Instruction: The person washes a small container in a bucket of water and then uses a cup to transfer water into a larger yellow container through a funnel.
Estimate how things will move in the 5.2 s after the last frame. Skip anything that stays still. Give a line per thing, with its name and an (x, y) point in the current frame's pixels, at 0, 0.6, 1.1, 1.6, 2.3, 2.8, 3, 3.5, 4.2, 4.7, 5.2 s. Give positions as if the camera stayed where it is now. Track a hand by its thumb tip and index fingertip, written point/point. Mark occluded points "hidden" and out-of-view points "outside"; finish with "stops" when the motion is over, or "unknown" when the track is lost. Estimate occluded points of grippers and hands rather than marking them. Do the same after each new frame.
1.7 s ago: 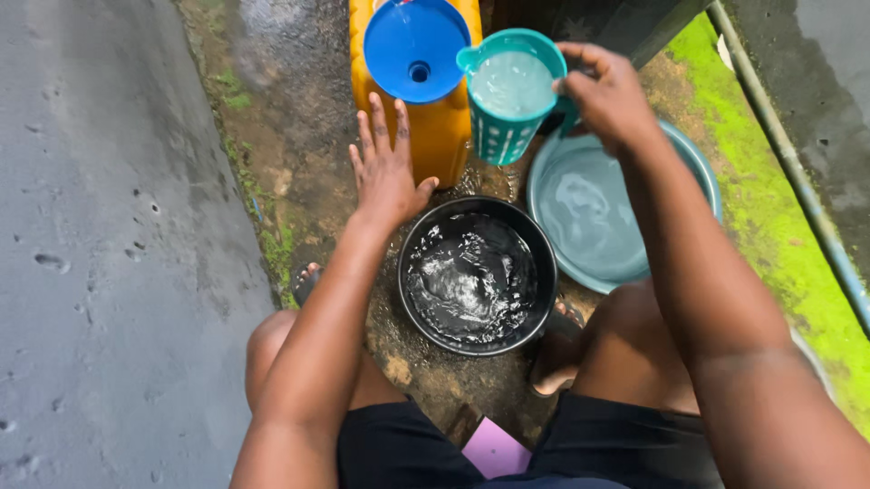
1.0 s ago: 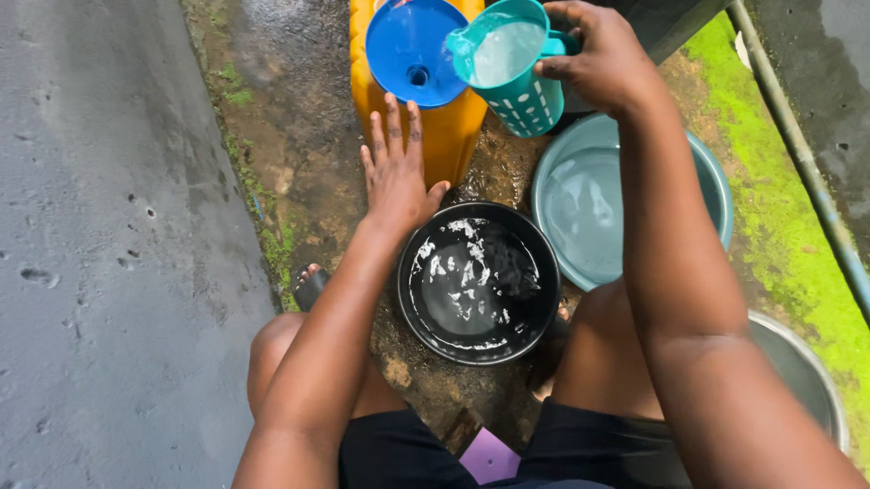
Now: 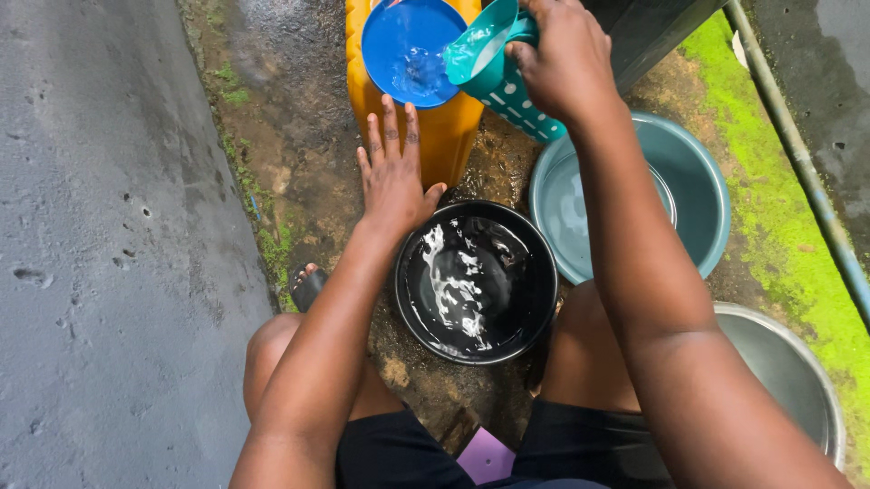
teal plastic cup with white dots: (503, 68) (497, 68) (484, 85) (504, 77) (530, 61) (542, 39) (542, 26) (498, 61) (486, 263) (482, 246) (474, 252)
left hand: (442, 188)/(407, 101) (441, 189)/(407, 102) (440, 188)/(403, 103) (440, 189)/(404, 103) (440, 187)/(404, 103) (441, 186)/(404, 103) (441, 186)/(404, 102) (437, 188)/(397, 103) (400, 185)/(352, 107) (405, 184)/(358, 106) (407, 185)/(364, 107)
right hand: (508, 49)/(518, 10) (498, 51)/(507, 1) (479, 60)/(493, 19) (470, 56)/(477, 18) (467, 59)/(456, 14) (474, 47)/(447, 15) (465, 39)/(441, 17) (503, 73)/(506, 21) (478, 270)/(459, 259) (474, 288)/(455, 279) (475, 291)/(456, 277)

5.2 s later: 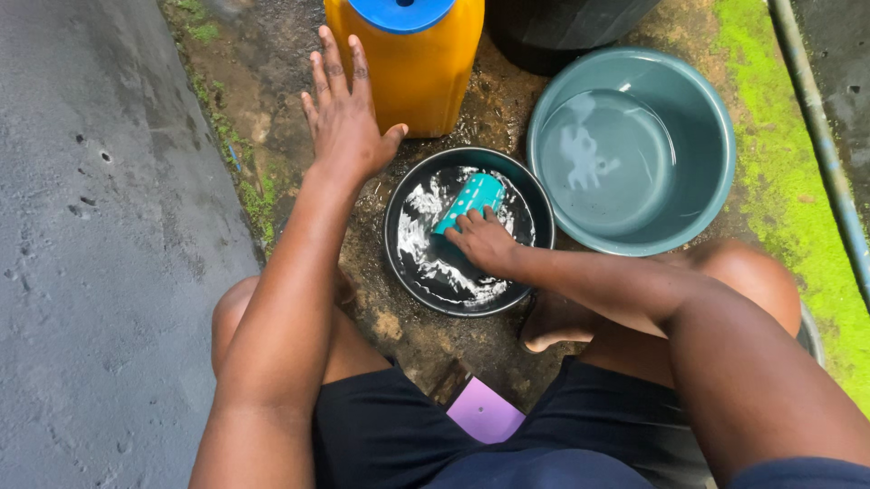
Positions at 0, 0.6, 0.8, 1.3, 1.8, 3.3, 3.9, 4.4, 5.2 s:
teal plastic cup with white dots: (470, 205) (456, 224) (473, 217) (516, 49) (515, 3) hidden outside outside outside
left hand: (399, 128)/(349, 35) (398, 126)/(347, 30) (403, 124)/(351, 26) (423, 127)/(381, 23) (452, 122)/(416, 17) (452, 132)/(416, 28) (452, 134)/(419, 32) stops
right hand: (471, 246)/(451, 232) (480, 216)/(477, 196) (500, 203)/(489, 184) (577, 27)/(563, 14) outside unknown

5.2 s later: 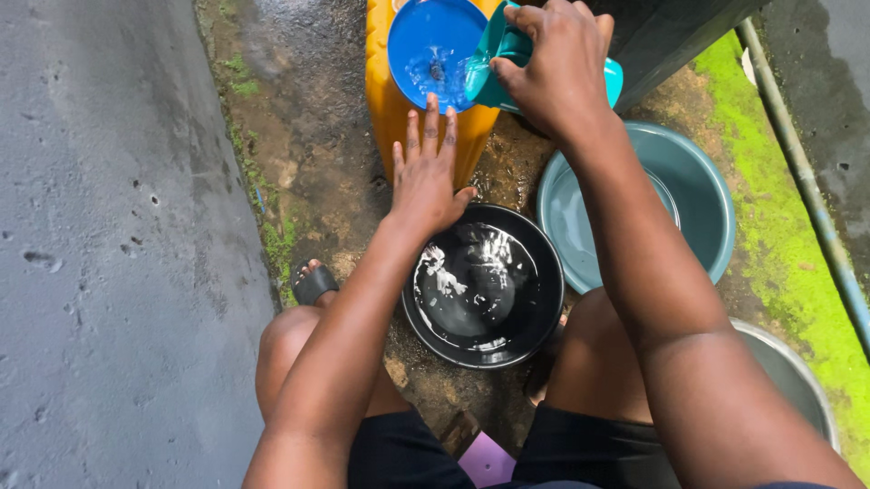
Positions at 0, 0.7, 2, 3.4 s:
teal plastic cup with white dots: (523, 71) (542, 59) (524, 89) (479, 245)
left hand: (472, 193)/(448, 106) (470, 192)/(445, 103) (459, 191)/(428, 104) (454, 186)/(421, 103)
right hand: (498, 66)/(511, 13) (496, 63)/(506, 20) (558, 74)/(577, 52) (481, 291)/(462, 280)

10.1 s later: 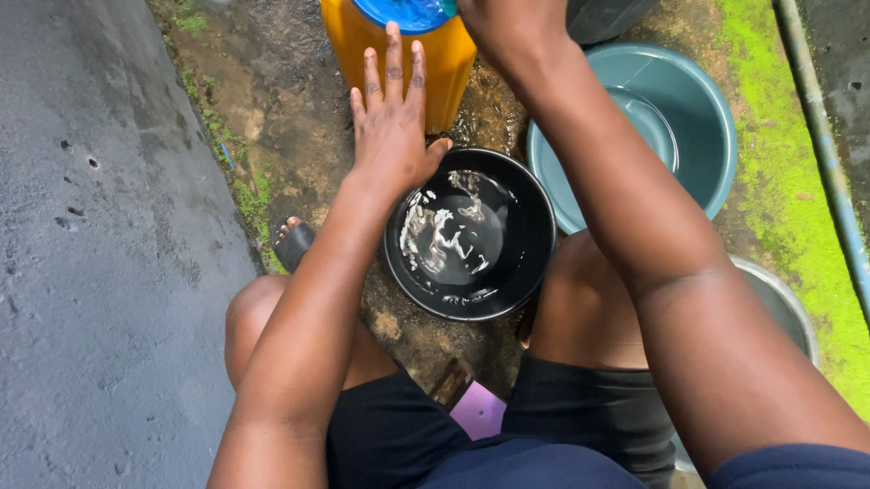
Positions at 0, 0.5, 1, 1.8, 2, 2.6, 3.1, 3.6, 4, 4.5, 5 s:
teal plastic cup with white dots: hidden outside outside (510, 141) (479, 218) (486, 222) (484, 224) (488, 218) (488, 212) (483, 225) (598, 113)
left hand: (446, 144)/(413, 39) (446, 149)/(412, 42) (440, 161)/(408, 57) (423, 188)/(375, 88) (423, 193)/(360, 91) (430, 202)/(378, 111) (434, 200)/(384, 110) (435, 200)/(386, 111) (433, 199)/(385, 112) (438, 196)/(385, 105) (445, 196)/(390, 107)

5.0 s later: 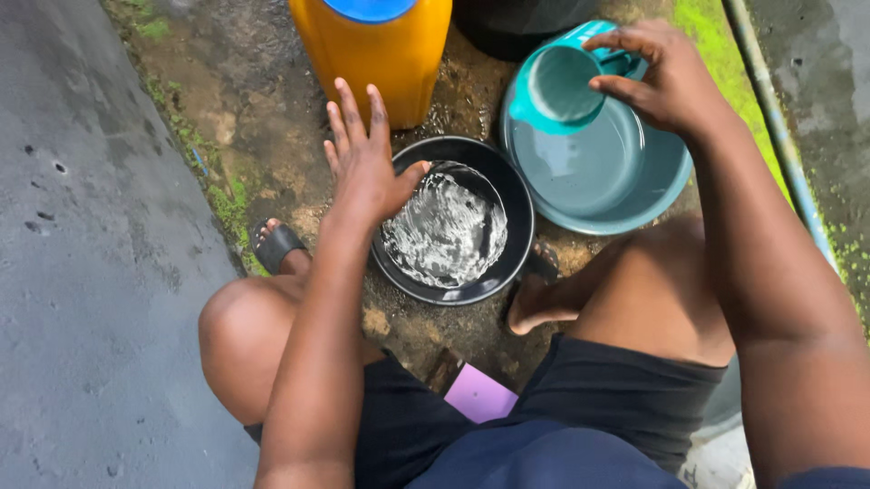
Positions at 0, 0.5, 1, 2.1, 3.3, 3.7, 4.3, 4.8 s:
teal plastic cup with white dots: (565, 82) (562, 21) (537, 83) (454, 227) (453, 198) (452, 220) (472, 213) (487, 60)
left hand: (423, 168)/(367, 79) (434, 168)/(380, 80) (421, 172)/(365, 81) (424, 184)/(399, 102) (423, 195)/(389, 114) (422, 194)/(386, 114) (415, 178)/(372, 97) (419, 151)/(378, 62)
right hand: (590, 90)/(591, 51) (562, 48)/(543, 36) (574, 84)/(587, 45) (451, 240)/(437, 223) (454, 238)/(423, 224) (460, 232)/(433, 217) (507, 198)/(489, 178) (545, 14)/outside

